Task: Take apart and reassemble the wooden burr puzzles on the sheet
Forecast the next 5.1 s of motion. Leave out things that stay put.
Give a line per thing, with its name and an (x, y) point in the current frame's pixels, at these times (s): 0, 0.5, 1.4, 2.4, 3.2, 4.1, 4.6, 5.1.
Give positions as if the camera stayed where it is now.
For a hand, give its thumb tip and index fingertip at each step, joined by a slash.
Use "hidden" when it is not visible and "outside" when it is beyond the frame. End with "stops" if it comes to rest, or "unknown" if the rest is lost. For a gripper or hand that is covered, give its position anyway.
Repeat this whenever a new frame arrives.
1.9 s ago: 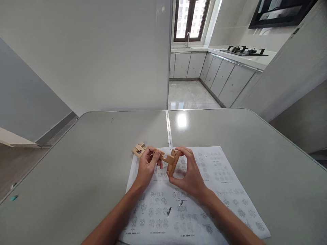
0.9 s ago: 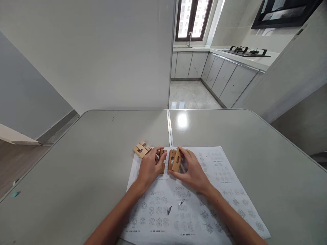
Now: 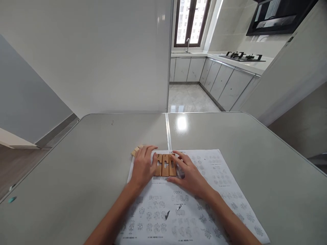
flat brown notched puzzle slat with a black mark: (158, 165) (144, 168) (142, 166) stops
flat brown puzzle slat with a side-opening slot: (166, 165) (151, 167) stops
flat brown puzzle slat with a closed slot: (172, 165) (158, 169) (155, 167) stops
left hand: (155, 154)/(158, 149) (145, 149)/(145, 146) (176, 180)/(181, 176) (176, 179)/(182, 177) (176, 180)/(182, 177) (158, 156)/(160, 153) (145, 149)/(137, 144) (141, 146)/(131, 140)
right hand: (170, 178)/(169, 154) (166, 186)/(159, 170) (176, 168)/(172, 165) (175, 167)/(172, 166) (175, 168)/(172, 167) (174, 165)/(172, 167) stops

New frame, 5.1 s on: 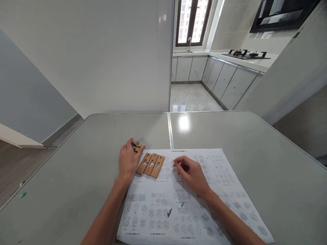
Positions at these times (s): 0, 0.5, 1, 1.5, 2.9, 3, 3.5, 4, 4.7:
pale notched wooden puzzle bar: (136, 150) (138, 150) (138, 151) (136, 150) (138, 149) (145, 151) (170, 173) (167, 170) (171, 163)
pale notched wooden puzzle bar with a black mark: (137, 146) (139, 147) (140, 148) (139, 147) (141, 147) (149, 148) (174, 172) (173, 174) (173, 174)
pale notched wooden puzzle bar: (137, 144) (139, 144) (141, 145) (141, 145) (144, 144) (153, 146) (179, 170) (178, 172) (182, 161)
left hand: (143, 145)/(133, 139) (145, 146)/(135, 139) (146, 147)/(136, 139) (145, 148)/(135, 143) (148, 147)/(139, 140) (156, 151)/(148, 140) (184, 186)/(180, 164) (174, 186)/(171, 162) (178, 175)/(173, 152)
right hand: (176, 163)/(175, 165) (177, 163)/(175, 164) (177, 163)/(175, 164) (178, 163)/(175, 164) (178, 161)/(176, 163) (178, 159)/(177, 161) (182, 156)/(181, 158) (179, 166)/(176, 164) (184, 156)/(180, 162)

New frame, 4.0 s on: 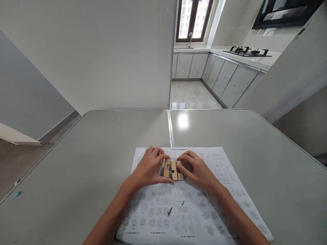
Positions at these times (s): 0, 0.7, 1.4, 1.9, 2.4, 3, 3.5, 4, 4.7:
pale notched wooden puzzle bar: (167, 169) (172, 161) (172, 162) (174, 164) (176, 166) (166, 154) (152, 147) (166, 154) (175, 162)
pale notched wooden puzzle bar with a black mark: (174, 171) (174, 171) (174, 171) (174, 171) (174, 171) (174, 171) (173, 170) (178, 162) (179, 168)
pale notched wooden puzzle bar: (180, 171) (184, 160) (174, 160) (174, 160) (174, 162) (166, 151) (154, 144) (166, 152) (175, 160)
left hand: (175, 185)/(171, 160) (179, 174)/(174, 151) (179, 171)/(173, 150) (179, 175)/(175, 152) (183, 181)/(178, 156) (175, 161)/(165, 146) (156, 144)/(157, 143) (175, 162)/(166, 146) (183, 177)/(175, 154)
right hand: (179, 165)/(177, 162) (185, 154)/(181, 161) (178, 162)/(176, 162) (180, 159)/(177, 160) (181, 157)/(182, 165) (184, 153)/(182, 157) (170, 181)/(169, 158) (180, 160)/(174, 157) (178, 162)/(174, 163)

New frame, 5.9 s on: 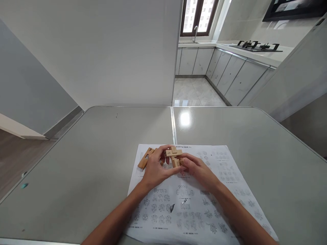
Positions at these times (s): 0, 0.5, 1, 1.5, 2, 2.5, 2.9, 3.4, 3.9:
flat brown notched puzzle slat with a black mark: (145, 158) (145, 158) (145, 158) (145, 158) (145, 158) (145, 158) (145, 158) (145, 158) (151, 151)
pale notched wooden puzzle bar: (175, 156) (166, 149) (170, 151) (174, 157) (175, 159) (177, 158) (177, 158) (205, 142) (211, 142)
pale notched wooden puzzle bar with a black mark: (179, 163) (188, 156) (182, 153) (177, 156) (178, 159) (179, 158) (179, 159) (207, 142) (214, 143)
pale notched wooden puzzle bar: (174, 152) (166, 145) (168, 147) (173, 153) (172, 157) (173, 158) (174, 158) (203, 140) (210, 141)
left hand: (184, 167)/(174, 148) (176, 157)/(165, 142) (179, 159)/(167, 143) (182, 167)/(174, 148) (183, 171)/(177, 152) (185, 172)/(178, 150) (184, 171)/(180, 148) (177, 158)/(171, 144) (158, 145)/(157, 142)
right hand: (182, 158)/(173, 158) (188, 157)/(184, 149) (184, 155)/(182, 151) (184, 159)/(179, 153) (183, 162)/(177, 157) (185, 155)/(180, 158) (185, 154)/(183, 164) (200, 144)/(203, 143) (210, 144)/(212, 143)

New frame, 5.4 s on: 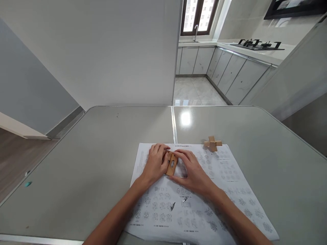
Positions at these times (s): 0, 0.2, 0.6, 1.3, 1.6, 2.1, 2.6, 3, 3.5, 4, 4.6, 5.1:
flat brown notched puzzle slat with a black mark: hidden hidden (162, 157) (160, 161) (160, 161) (158, 156) (159, 155) (158, 144) (170, 155) (169, 155) (173, 158) (176, 156)
flat brown puzzle slat with a closed slot: (172, 165) (173, 164) (174, 163) (176, 160) (176, 160) (177, 159) (178, 158) (179, 156) (180, 153) (178, 154) (172, 159) (175, 156)
left hand: (167, 153)/(171, 151) (167, 153)/(173, 150) (161, 147)/(165, 147) (161, 148)/(156, 154) (162, 150)/(157, 151) (164, 152)/(156, 147) (162, 151)/(152, 156) (161, 143)/(158, 148) (170, 149)/(166, 163) (167, 144)/(167, 152) (168, 146)/(170, 150) (170, 147)/(170, 148)
right hand: (171, 176)/(171, 153) (172, 175)/(171, 152) (174, 172)/(173, 151) (174, 169)/(177, 149) (174, 168)/(177, 149) (175, 168)/(178, 149) (175, 167)/(178, 148) (176, 165)/(180, 146) (177, 166)/(184, 147) (175, 169)/(180, 147) (171, 174)/(175, 150) (176, 171)/(176, 146)

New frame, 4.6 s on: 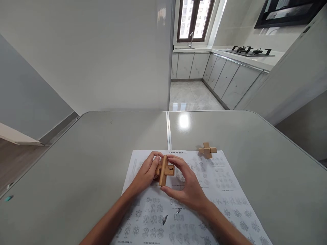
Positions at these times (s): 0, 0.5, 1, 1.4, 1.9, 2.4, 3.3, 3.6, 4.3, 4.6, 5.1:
flat brown notched puzzle slat with a black mark: (165, 169) (168, 167) (171, 172) (172, 173) (173, 173) (173, 173) (160, 151) (159, 149) (156, 145) (158, 147) (167, 151)
flat brown puzzle slat with a side-opening slot: (157, 176) (157, 176) (157, 176) (157, 176) (157, 176) (157, 176) (158, 176) (156, 181) (157, 177) (168, 168) (169, 166)
flat brown puzzle slat with a closed slot: (164, 171) (167, 168) (165, 172) (164, 173) (164, 172) (165, 172) (154, 155) (156, 153) (155, 150) (157, 151) (160, 153)
left hand: (161, 156)/(164, 159) (163, 157)/(164, 157) (163, 159)/(164, 160) (162, 159)/(164, 162) (163, 158)/(164, 162) (163, 157)/(164, 162) (151, 148)/(152, 156) (153, 149)/(154, 154) (154, 150)/(152, 152) (155, 151)/(154, 152) (162, 156)/(162, 157)
right hand: (163, 186)/(167, 160) (169, 182)/(169, 156) (166, 186)/(167, 161) (165, 187)/(167, 162) (166, 187)/(167, 162) (166, 188)/(168, 162) (161, 186)/(160, 163) (163, 182)/(160, 164) (165, 176)/(162, 179) (172, 169)/(172, 170) (172, 168)/(174, 171)

